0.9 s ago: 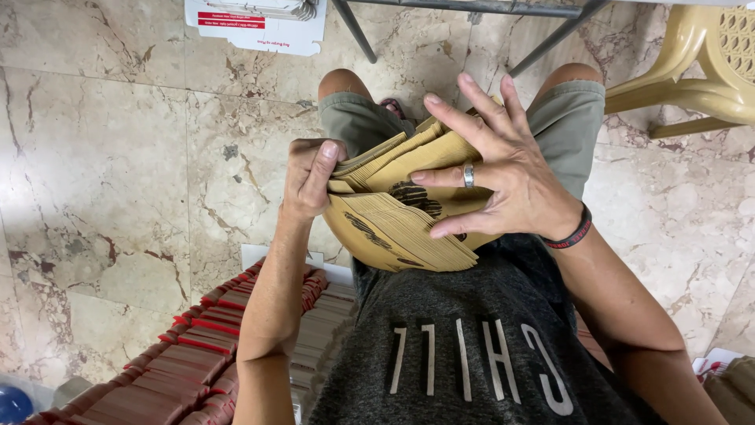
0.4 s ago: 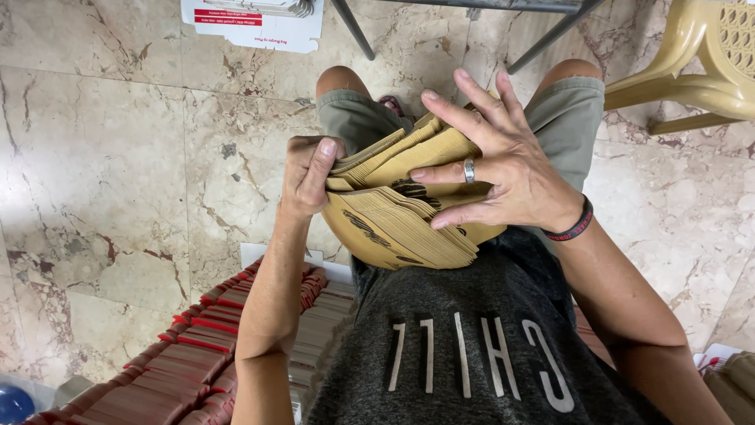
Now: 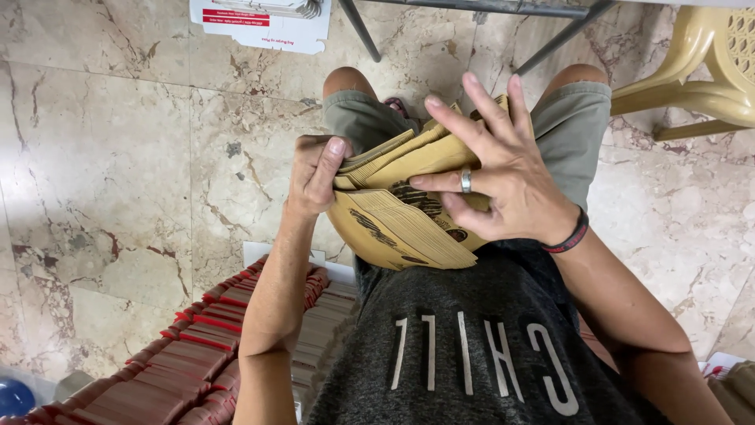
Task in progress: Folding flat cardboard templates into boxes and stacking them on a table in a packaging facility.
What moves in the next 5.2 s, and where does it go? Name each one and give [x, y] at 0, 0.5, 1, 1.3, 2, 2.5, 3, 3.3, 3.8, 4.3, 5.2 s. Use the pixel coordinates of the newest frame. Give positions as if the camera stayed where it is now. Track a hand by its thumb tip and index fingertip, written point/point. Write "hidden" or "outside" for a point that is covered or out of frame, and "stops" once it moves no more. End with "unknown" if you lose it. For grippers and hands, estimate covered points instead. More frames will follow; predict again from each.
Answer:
right hand: [441, 191]/[410, 180] [427, 231]/[414, 183] [426, 212]/[417, 184] [428, 180]/[405, 174] [416, 229]/[403, 174] [427, 196]/[401, 187] [412, 228]/[402, 182] [413, 225]/[404, 184] [409, 217]/[394, 188] [406, 228]/[394, 187] [401, 236]/[389, 197]

